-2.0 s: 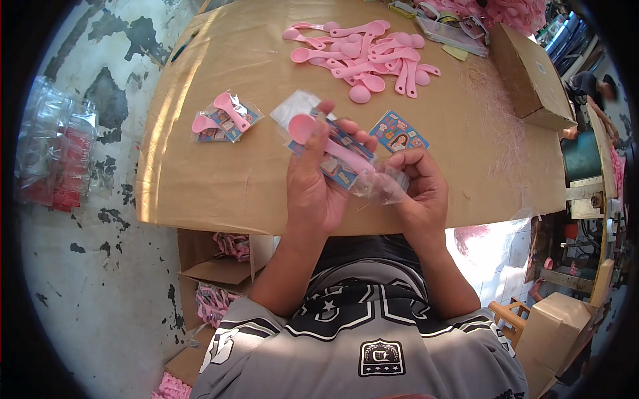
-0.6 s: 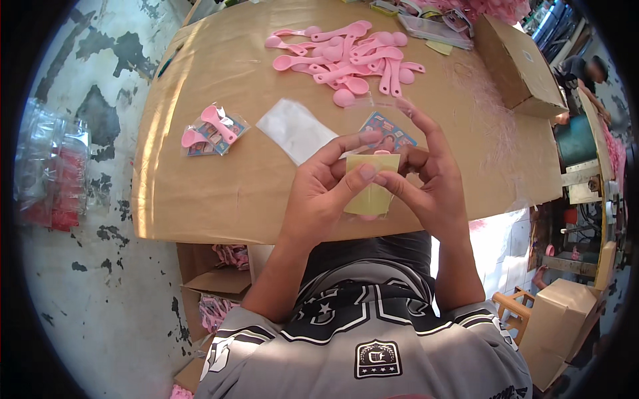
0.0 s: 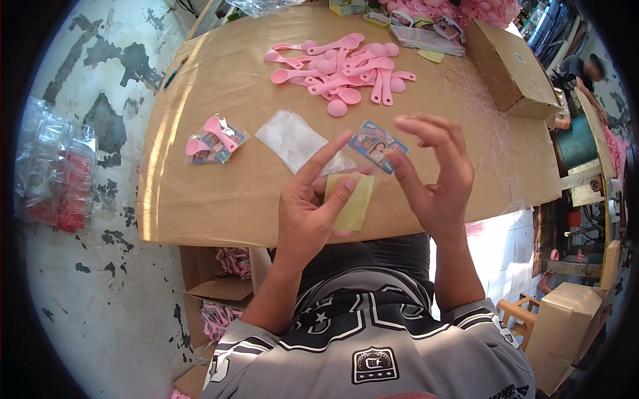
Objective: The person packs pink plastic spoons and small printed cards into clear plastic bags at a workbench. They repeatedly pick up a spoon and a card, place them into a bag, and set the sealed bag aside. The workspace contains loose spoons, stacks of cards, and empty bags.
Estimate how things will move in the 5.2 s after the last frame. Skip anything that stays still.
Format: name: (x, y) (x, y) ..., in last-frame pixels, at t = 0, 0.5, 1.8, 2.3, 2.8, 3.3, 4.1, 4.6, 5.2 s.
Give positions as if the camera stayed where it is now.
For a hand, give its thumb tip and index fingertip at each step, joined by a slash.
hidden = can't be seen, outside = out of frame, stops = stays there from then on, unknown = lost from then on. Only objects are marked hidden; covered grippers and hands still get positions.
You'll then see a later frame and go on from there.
clear bag with pink spoon and card: (349, 199) (356, 205) (356, 192) (359, 183) (224, 130) (215, 131) stops
clear plastic bag: hidden hidden hidden hidden (304, 155) (302, 156) (297, 159) (300, 181) (232, 175)
blue printed card: (376, 146) (376, 146) (376, 146) (376, 146) (376, 146) (376, 146) (375, 144) (401, 136) (316, 161)
left hand: (355, 178)/(344, 135) (361, 199)/(348, 144) (322, 182)/(325, 173) (352, 192)/(343, 150) (237, 161)/(234, 134) (242, 166)/(248, 156) (312, 164)/(306, 149) (305, 163)/(302, 163) (228, 170)/(233, 155)
right hand: (392, 151)/(404, 113) (373, 152)/(372, 139) (384, 169)/(374, 169) (378, 181)/(391, 161) (371, 175)/(370, 158) (345, 166)/(345, 158) (392, 157)/(405, 140) (397, 146)/(410, 138) (325, 173)/(337, 166)

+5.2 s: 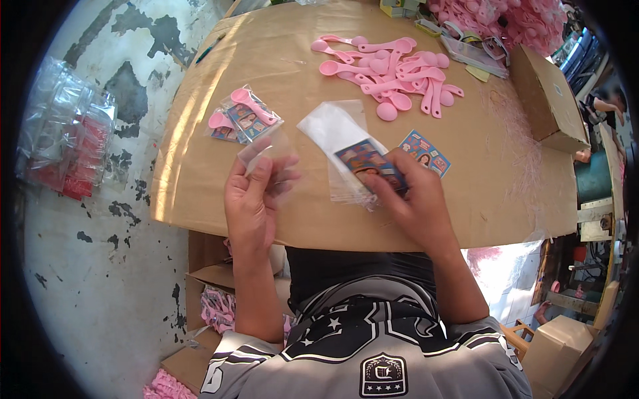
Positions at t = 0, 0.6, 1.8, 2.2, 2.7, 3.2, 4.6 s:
clear plastic bag: (268, 165) (337, 152) (361, 168) (371, 173) (327, 174) (315, 179) (374, 184)
blue printed card: (370, 166) (389, 166) (355, 159) (349, 151) (310, 162) (301, 171) (367, 168)
pink plastic spoon: hidden (426, 71) (426, 71) (426, 71) (426, 71) (413, 77) (344, 155)
left hand: (265, 159)/(270, 144) (337, 152)/(339, 131) (343, 143)/(324, 91) (354, 141)/(354, 100) (287, 136)/(306, 124) (280, 150)/(301, 136) (346, 147)/(371, 127)
right hand: (371, 178)/(382, 172) (390, 187)/(386, 178) (380, 171)/(386, 170) (371, 173)/(387, 169) (431, 197)/(435, 180) (437, 87)/(415, 64) (384, 200)/(412, 157)

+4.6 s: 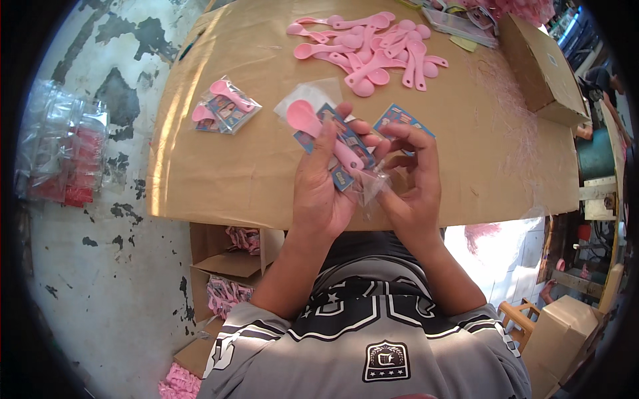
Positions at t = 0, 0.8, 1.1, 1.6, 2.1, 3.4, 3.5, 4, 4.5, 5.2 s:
clear plastic bag: (347, 162) (374, 185) (372, 165) (368, 179) (390, 182) (369, 165) (375, 166) (393, 175) (378, 167) (385, 159)
blue printed card: (334, 146) (357, 164) (372, 172) (368, 187) (386, 194) (369, 169) (374, 169) (393, 177) (378, 165) (385, 159)
pink plastic spoon: (323, 135) (361, 147) (370, 175) (356, 221) hidden (367, 200) (371, 198) (388, 203) (376, 152) (375, 153)
left hand: (318, 126)/(345, 104) (326, 119)/(363, 109) (376, 154)/(378, 122) (376, 172)/(358, 113) (393, 182)/(381, 119) (370, 149)/(368, 118) (378, 152)/(377, 121) (364, 152)/(369, 134) (367, 171)/(365, 140) (357, 170)/(370, 144)
right hand: (363, 177)/(388, 132) (385, 169)/(369, 145) (384, 164)/(391, 114) (386, 128)/(386, 105) (435, 107)/(442, 98) (438, 136)/(428, 126) (412, 141)/(402, 130) (420, 150)/(413, 145) (397, 162)/(400, 119) (433, 147)/(443, 115)

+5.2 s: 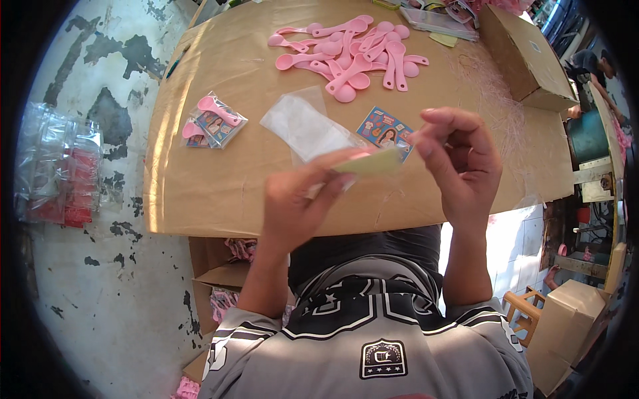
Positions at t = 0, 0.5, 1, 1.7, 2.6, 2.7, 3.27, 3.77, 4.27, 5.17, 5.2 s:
clear plastic bag: (369, 162) (213, 123) stops
blue printed card: (369, 162) (213, 123) stops
pink plastic spoon: (359, 157) (209, 123) stops
clear plastic bag: (308, 130) (310, 145) (335, 183) (300, 143) (292, 124) (295, 124) (314, 137) (323, 148) (351, 135) (337, 170) (337, 170)
blue printed card: (386, 133) (386, 133) (386, 133) (383, 131) (394, 138) (382, 149) (404, 132) (363, 165) (344, 134) (320, 152) (320, 151)
left hand: (341, 174)/(352, 149) (234, 178)/(232, 148) (313, 166)/(325, 158) (308, 146)/(310, 127) (292, 124)/(289, 101) (300, 126)/(297, 101) (314, 136)/(313, 109) (328, 145)/(331, 116) (356, 146)/(354, 121) (316, 133)/(312, 94) (315, 132)/(313, 93)
right hand: (413, 146)/(420, 114) (329, 163)/(328, 153) (356, 186)/(358, 165) (393, 147)/(408, 131) (400, 155)/(396, 145) (387, 161)/(385, 150) (405, 144)/(402, 138) (377, 172)/(373, 165) (378, 146)/(378, 136) (349, 166)/(366, 161) (349, 165)/(366, 159)

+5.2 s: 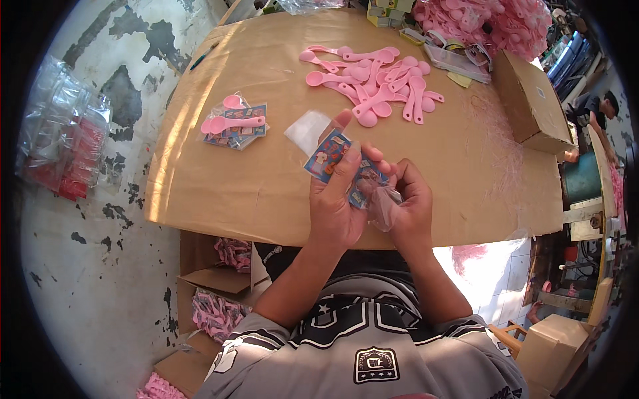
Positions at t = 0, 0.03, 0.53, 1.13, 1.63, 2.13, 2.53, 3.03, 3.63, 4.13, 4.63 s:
clear plastic bag: (361, 188) (362, 188) (291, 174) (296, 198) (258, 167) (340, 172) (355, 181) (341, 167) (389, 177) (379, 183) (390, 180)
blue printed card: (344, 170) (345, 169) (288, 171) (297, 195) (250, 166) (322, 161) (341, 166) (329, 157) (389, 178) (377, 195) (384, 199)
pink plastic spoon: (417, 102) (417, 102) (417, 102) (429, 97) (371, 175) (328, 162) (336, 159) (325, 151) (407, 151) (382, 168) (399, 186)
left hand: (346, 152)/(344, 115) (346, 151)/(345, 114) (271, 147)/(284, 132) (288, 173)/(305, 158) (218, 150)/(234, 126) (293, 136)/(318, 117) (323, 139)/(343, 126) (320, 126)/(341, 118) (337, 133)/(362, 123) (382, 172)/(370, 131) (396, 193)/(391, 137)
right hand: (366, 186)/(382, 184) (366, 185)/(383, 182) (413, 134)/(416, 122) (427, 112)/(433, 109) (395, 195)/(391, 183) (366, 193)/(376, 174) (361, 200)/(384, 154) (411, 207)/(410, 186) (395, 175)/(408, 127) (420, 148)/(432, 121) (409, 145)/(409, 134)

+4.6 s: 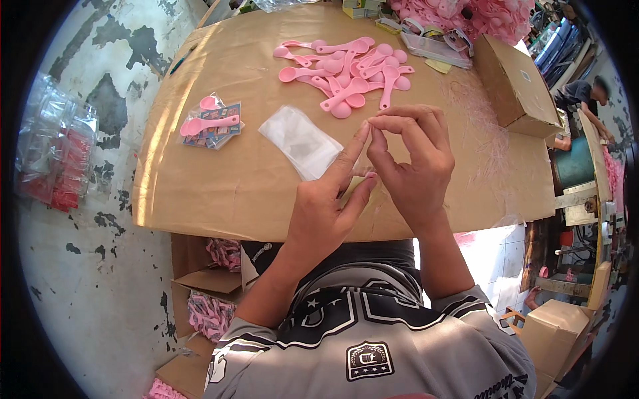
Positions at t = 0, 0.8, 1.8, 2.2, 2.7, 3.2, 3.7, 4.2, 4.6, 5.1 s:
clear plastic bag: (361, 170) (349, 174) (353, 175) (300, 141) (218, 123) stops
blue printed card: (357, 190) (349, 176) (353, 176) (300, 141) (222, 124) stops
pink plastic spoon: (370, 176) (348, 149) (350, 152) (292, 142) (218, 121) stops
left hand: (370, 184)/(361, 126) (343, 157)/(342, 134) (340, 169)/(335, 141) (283, 159)/(286, 136) (233, 142)/(226, 117) (304, 186)/(318, 159) (305, 187)/(317, 166) (306, 189)/(313, 170) (305, 189)/(312, 169) (305, 186)/(311, 150)
right hand: (381, 133)/(378, 122) (366, 152)/(361, 142) (373, 160)/(369, 130) (410, 141)/(408, 123) (371, 245)/(357, 211) (369, 231)/(367, 187) (429, 246)/(426, 193) (443, 165)/(451, 132) (469, 124)/(462, 112) (410, 40)/(416, 23)

